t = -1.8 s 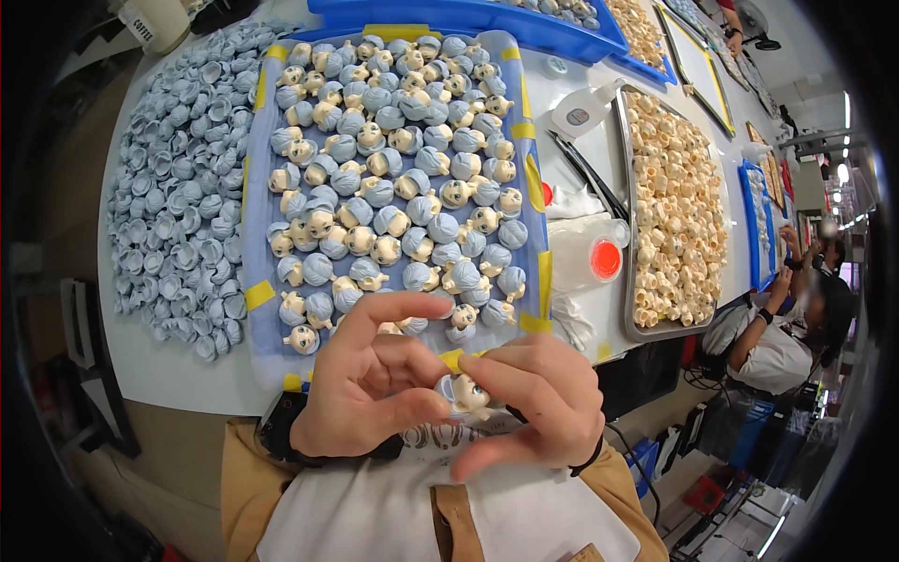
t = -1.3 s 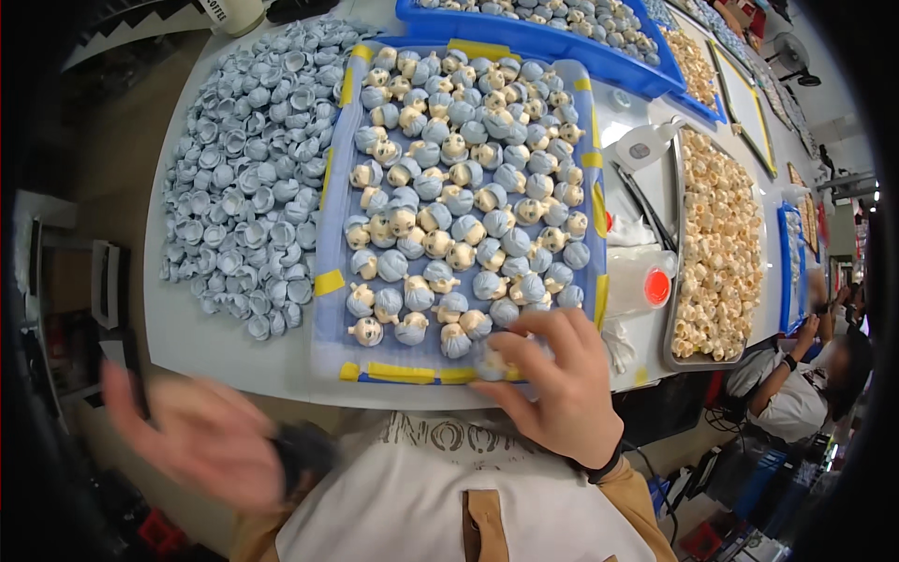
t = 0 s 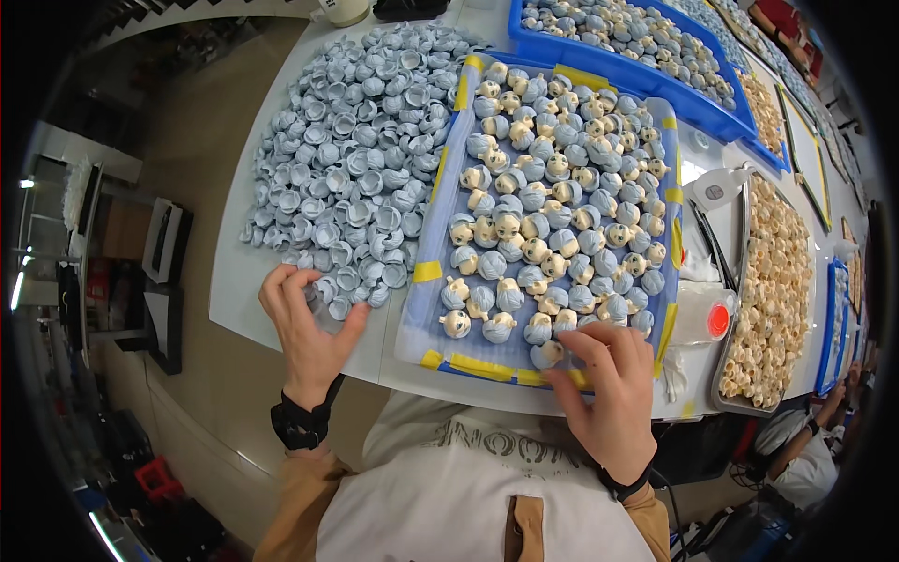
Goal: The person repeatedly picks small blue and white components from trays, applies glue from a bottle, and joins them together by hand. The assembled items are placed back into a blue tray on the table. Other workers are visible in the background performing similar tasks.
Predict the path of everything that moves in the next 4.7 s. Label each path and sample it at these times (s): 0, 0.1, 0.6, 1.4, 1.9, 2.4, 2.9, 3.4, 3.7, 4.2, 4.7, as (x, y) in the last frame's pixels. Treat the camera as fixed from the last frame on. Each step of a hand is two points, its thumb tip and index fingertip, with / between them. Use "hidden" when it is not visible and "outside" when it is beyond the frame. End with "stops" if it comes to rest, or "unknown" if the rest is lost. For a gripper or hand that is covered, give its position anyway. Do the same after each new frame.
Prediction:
handful of blue hair caps: (322, 288) (316, 289) (299, 291) (289, 293) (281, 298) (513, 375) (541, 370) (547, 380) (540, 389) (530, 369) (555, 390)
cream doll head: hidden hidden hidden (749, 388) (760, 397) (733, 404) (685, 413) (584, 421) (590, 411) (631, 430) (617, 417)
blue hair cap: hidden hidden hidden hidden hidden (534, 379) (566, 379) (571, 380) (566, 390) (615, 414) (580, 424)
left hand: (357, 306)/(313, 273) (352, 304)/(311, 276) (307, 289)/(296, 261) (294, 289)/(289, 265) (290, 300)/(291, 275) (516, 401)/(546, 386) (556, 384)/(578, 370) (582, 417)/(595, 368) (573, 419)/(588, 380) (532, 303)/(578, 329) (588, 398)/(597, 404)
right hand: (562, 373)/(570, 340) (558, 374)/(569, 341) (757, 398)/(775, 394) (744, 387)/(752, 373) (772, 396)/(775, 389) (530, 445)/(546, 404) (539, 433)/(550, 406) (553, 439)/(575, 395) (563, 427)/(587, 385) (594, 439)/(630, 408) (583, 429)/(594, 433)

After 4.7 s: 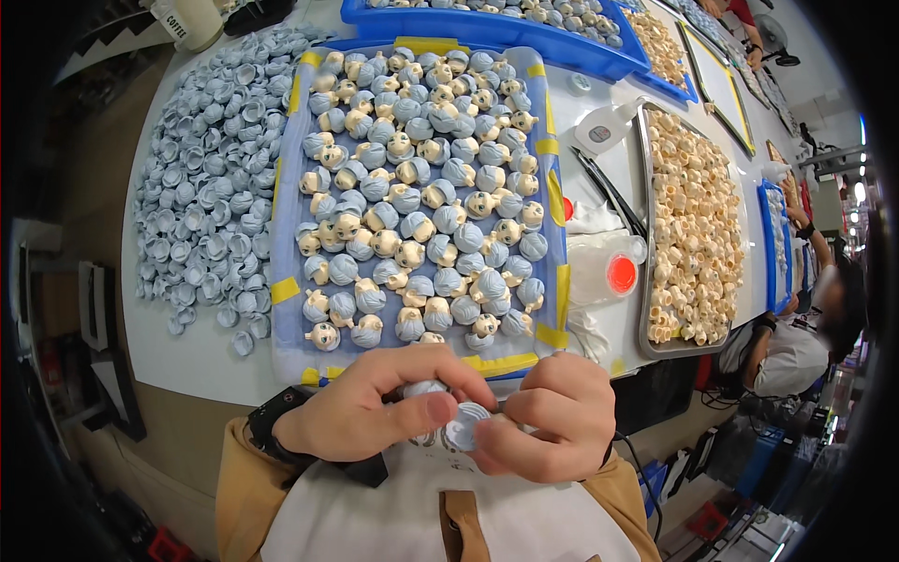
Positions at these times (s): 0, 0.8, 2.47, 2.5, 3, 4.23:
handful of blue hair caps: (426, 395) (400, 375) (382, 367) (385, 369) (404, 399) (397, 411)
cream doll head: (504, 414) (469, 393) (638, 299) (637, 311) (487, 409) (464, 413)
blue hair cap: (466, 426) (453, 390) (438, 375) (446, 376) (467, 402) (449, 408)
left hand: (458, 401)/(485, 399) (442, 402)/(451, 354) (417, 393)/(433, 343) (425, 395)/(442, 343) (463, 429)/(472, 381) (447, 427)/(456, 365)
right hand: (481, 425)/(482, 435) (454, 414)/(470, 379) (625, 323)/(647, 300) (622, 330)/(646, 309) (498, 416)/(506, 392) (469, 430)/(480, 391)

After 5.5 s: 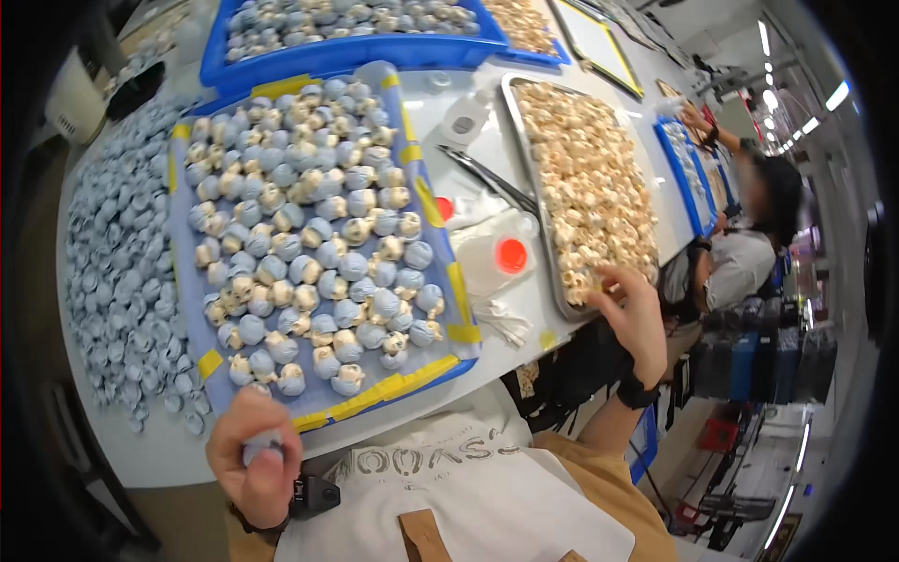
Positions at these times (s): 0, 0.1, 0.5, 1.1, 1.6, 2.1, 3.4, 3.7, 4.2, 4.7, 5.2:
handful of blue hair caps: (263, 448) (291, 435) (315, 443) (331, 421) (345, 402) (329, 412) (351, 430) (361, 441) (191, 179) (380, 448) (373, 439)
cream doll head: hidden (592, 283) (594, 287) (390, 433) (525, 354) (535, 261) (408, 426) (407, 435) (230, 173) hidden hidden
cream doll head: hidden hidden hidden hidden hidden hidden hidden hidden hidden (607, 280) (413, 425)
blue hair cap: hidden hidden hidden hidden (355, 400) (357, 404) (392, 427) (394, 434) hidden hidden hidden
left hand: (267, 450)/(283, 410) (284, 432)/(310, 387) (356, 442)/(370, 419) (372, 421)/(392, 410) (343, 399)/(374, 358) (345, 426)/(352, 371) (410, 456)/(389, 387) (413, 451)/(399, 390) (218, 195)/(212, 176) (390, 448)/(419, 430) (425, 457)/(424, 418)
right hand: (596, 291)/(602, 270) (588, 295)/(590, 272) (585, 297)/(598, 278) (393, 433)/(398, 419) (510, 372)/(531, 331) (530, 276)/(545, 243) (412, 454)/(400, 403) (410, 448)/(395, 401) (572, 292)/(586, 256) (607, 288)/(613, 270) (442, 438)/(422, 417)

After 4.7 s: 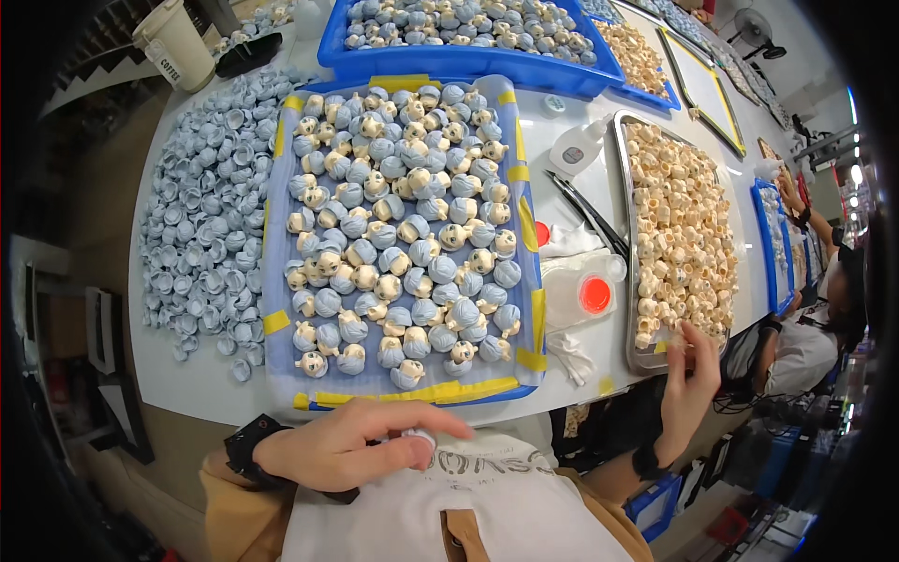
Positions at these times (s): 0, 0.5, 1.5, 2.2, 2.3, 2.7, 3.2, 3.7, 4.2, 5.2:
handful of blue hair caps: (417, 444) (414, 434) (401, 442) (401, 401) (401, 404) (398, 404) (395, 416) (393, 427) (396, 443) (281, 226)
cream doll head: (678, 339) (457, 432) (608, 304) (488, 427) (477, 415) (466, 417) (440, 426) (461, 433) (463, 466) hidden
blue hair cap: hidden hidden (441, 463) (455, 406) (456, 409) (450, 418) (430, 427) (452, 435) (446, 461) hidden
left hand: (427, 446)/(460, 438) (457, 464)/(469, 428) (436, 500)/(461, 442) (452, 433)/(464, 378) (450, 432)/(463, 381) (439, 409)/(445, 387) (424, 380)/(454, 343) (454, 466)/(450, 416) (447, 485)/(467, 434) (319, 252)/(320, 173)
right hand: (676, 346)/(687, 330) (480, 451)/(470, 426) (604, 321)/(616, 289) (485, 439)/(504, 417) (483, 430)/(492, 405) (489, 426)/(483, 407) (440, 450)/(438, 396) (454, 450)/(468, 399) (445, 484)/(447, 426) (667, 366)/(682, 346)

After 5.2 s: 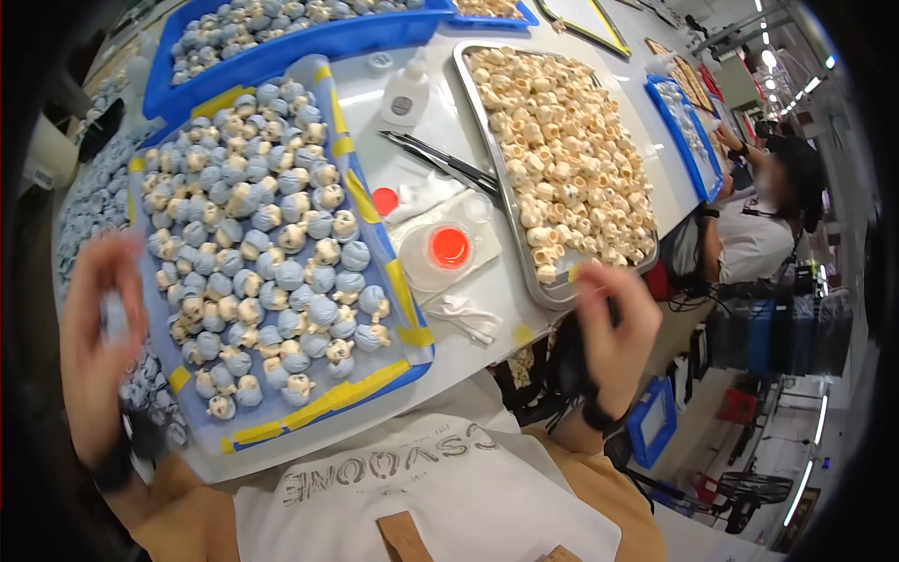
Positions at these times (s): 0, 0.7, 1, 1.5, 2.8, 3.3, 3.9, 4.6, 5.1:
handful of blue hair caps: (114, 318) (283, 438) (303, 443) (301, 432) (253, 419) (240, 423) (269, 446) (255, 468) (165, 339)
cream doll head: (580, 275) (337, 446) (341, 440) (339, 431) (467, 258) (492, 257) (334, 451) hidden hidden
blue hair cap: hidden (285, 436) (311, 439) (305, 431) (284, 400) (279, 420) (318, 446) hidden hidden
left hand: (136, 331)/(137, 247) (275, 427)/(318, 431) (331, 455)/(347, 427) (297, 436)/(333, 402) (287, 431)/(285, 371) (297, 450)/(281, 386) (338, 481)/(306, 426) (298, 486)/(303, 456) (182, 374)/(191, 287)
right hand: (579, 294)/(588, 267) (339, 464)/(326, 431) (336, 447)/(342, 421) (356, 431)/(325, 411) (477, 269)/(469, 236) (491, 278)/(494, 241) (352, 452)/(318, 428) (331, 491)/(282, 442) (585, 273)/(589, 246)

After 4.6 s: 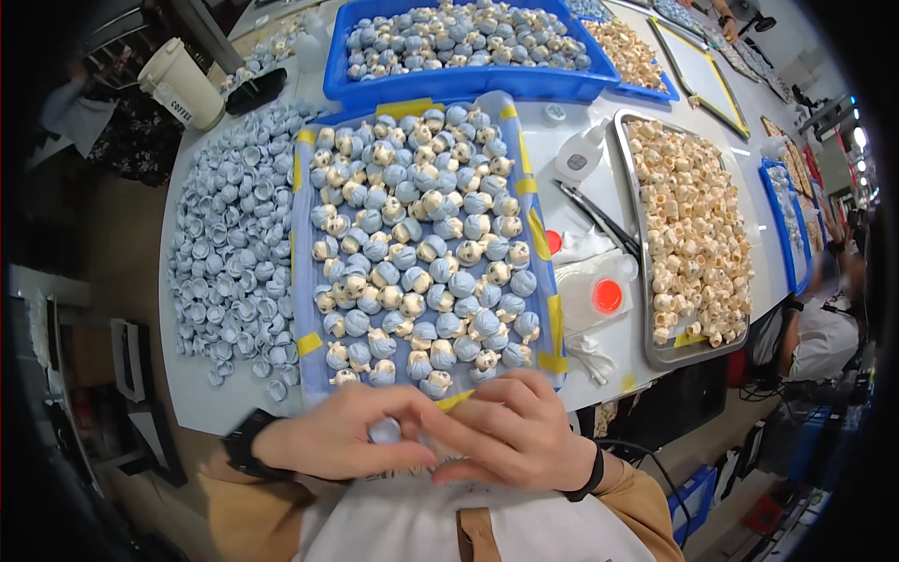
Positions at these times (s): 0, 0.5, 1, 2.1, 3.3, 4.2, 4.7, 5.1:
handful of blue hair caps: (385, 430) (354, 292) (494, 414) (462, 401) (481, 404) (486, 424) (407, 401) hidden
cream doll head: hidden (689, 336) (607, 412) (624, 299) (490, 416) (498, 422) (419, 407) hidden
left hand: (425, 455)/(435, 431) (361, 327)/(399, 257) (488, 445)/(517, 399) (455, 433)/(460, 361) (464, 412)/(477, 389) (482, 418)/(490, 363) (411, 428)/(410, 393) (307, 248)/(300, 180)
right hand: (449, 468)/(443, 412) (692, 346)/(701, 324) (582, 433)/(594, 426) (622, 315)/(626, 284) (503, 425)/(501, 400) (480, 442)/(499, 395) (492, 486)/(496, 404) (555, 434)/(579, 369)

